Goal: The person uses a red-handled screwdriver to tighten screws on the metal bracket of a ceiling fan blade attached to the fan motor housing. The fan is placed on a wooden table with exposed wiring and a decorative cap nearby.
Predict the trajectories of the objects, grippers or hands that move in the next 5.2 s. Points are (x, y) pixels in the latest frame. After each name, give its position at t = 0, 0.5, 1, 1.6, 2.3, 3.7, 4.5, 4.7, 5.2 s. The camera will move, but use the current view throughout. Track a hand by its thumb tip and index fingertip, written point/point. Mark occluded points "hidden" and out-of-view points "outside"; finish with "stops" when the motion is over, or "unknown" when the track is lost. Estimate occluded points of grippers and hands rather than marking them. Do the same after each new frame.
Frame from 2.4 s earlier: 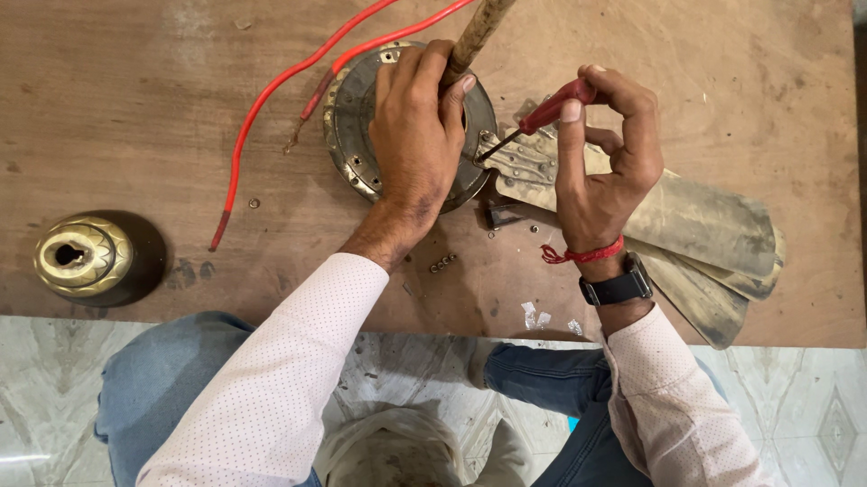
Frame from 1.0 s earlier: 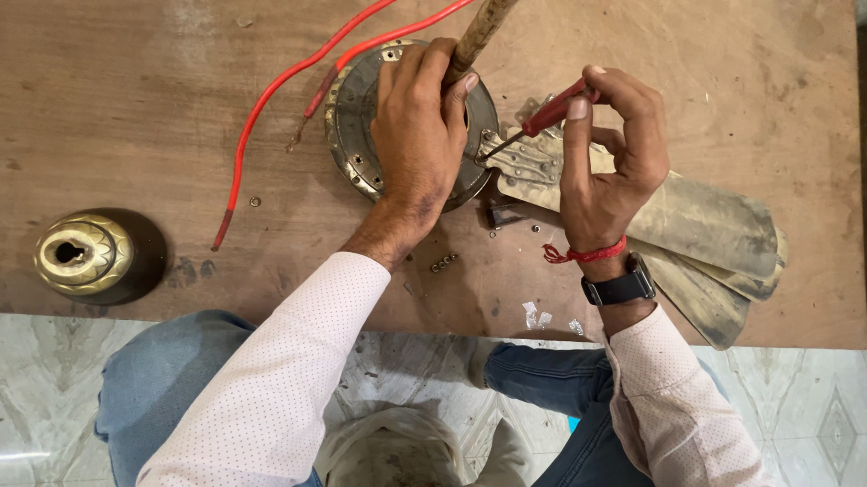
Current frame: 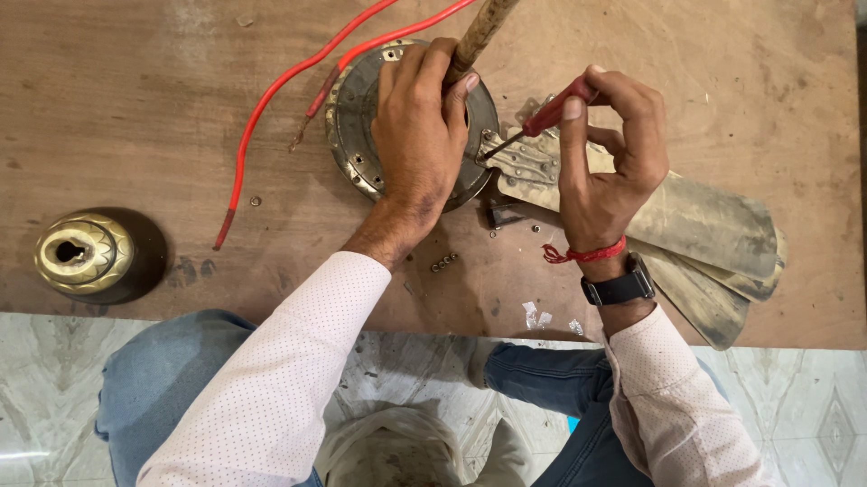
right hand: (575, 99)/(590, 77) (578, 100)/(592, 79) (579, 99)/(596, 75) (581, 106)/(604, 70) (570, 100)/(598, 76) (572, 101)/(591, 77) (561, 100)/(591, 76) (568, 102)/(599, 72) (583, 103)/(608, 70)

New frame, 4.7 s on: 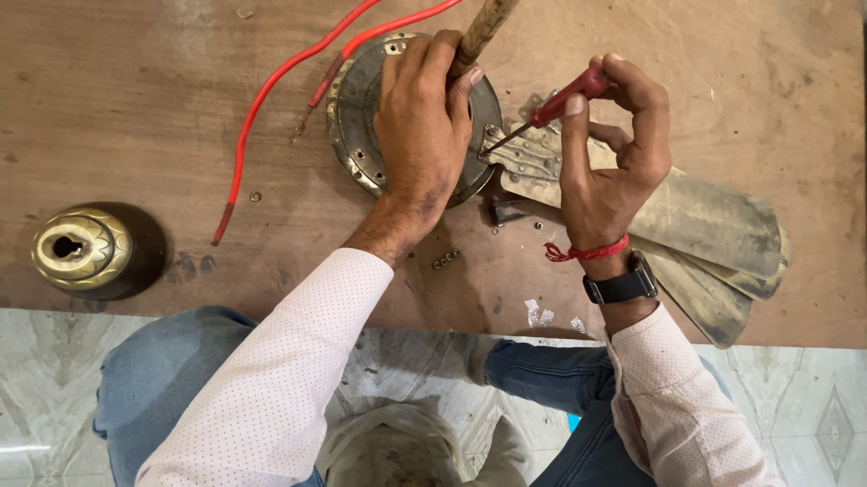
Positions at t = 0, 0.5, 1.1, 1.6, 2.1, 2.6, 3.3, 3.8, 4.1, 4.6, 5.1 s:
red-handled screwdriver: (546, 112) (549, 112) (546, 113) (552, 113) (575, 113) (528, 160) (516, 160) (537, 149) (534, 156) (488, 226) (472, 239)
small metal screw: (484, 153) (485, 153) (483, 153) (484, 153) (484, 153) (484, 153) (488, 153) (485, 153) (483, 152) (472, 204) (463, 249)
right hand: (574, 97)/(606, 66) (589, 98)/(615, 65) (568, 99)/(600, 70) (592, 100)/(617, 66) (610, 104)/(622, 65) (500, 163)/(498, 138) (490, 162)/(497, 143) (503, 137)/(509, 127) (504, 165)/(498, 150) (477, 244)/(475, 233) (468, 256)/(462, 242)

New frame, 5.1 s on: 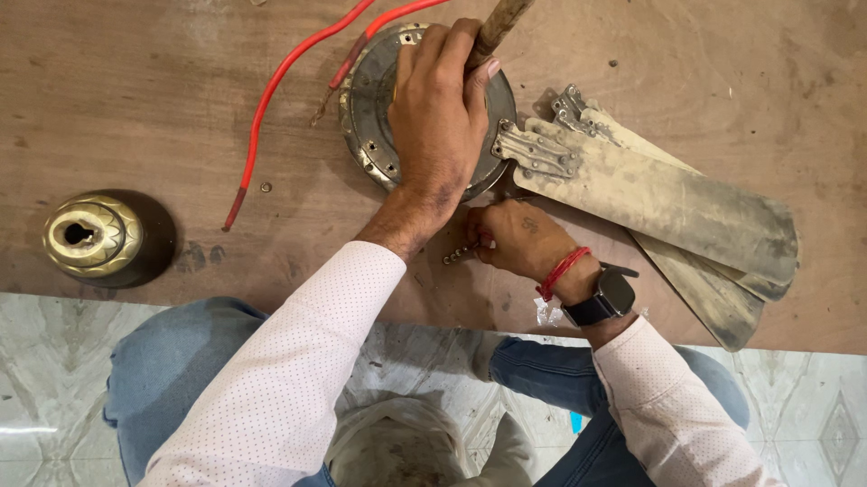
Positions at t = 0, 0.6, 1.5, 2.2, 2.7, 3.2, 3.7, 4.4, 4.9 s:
red-handled screwdriver: (482, 237) (494, 231) (603, 97) (573, 96) (574, 105) (580, 106) (597, 96) stops
small metal screw: (505, 124) (505, 124) (505, 124) (503, 127) (506, 133) (516, 137) (533, 139) (532, 131) (533, 128)
left hand: (493, 60)/(478, 26) (494, 61)/(479, 32) (493, 63)/(477, 31) (495, 62)/(478, 32) (493, 73)/(479, 38) (504, 83)/(494, 51) (510, 90)/(495, 64) (516, 78)/(501, 58) (515, 77)/(502, 53)
right hand: (478, 253)/(472, 239) (487, 255)/(479, 230) (623, 78)/(649, 47) (602, 90)/(627, 57) (602, 101)/(624, 72) (603, 102)/(626, 55) (596, 91)/(633, 37) (611, 84)/(650, 32) (610, 85)/(629, 46)

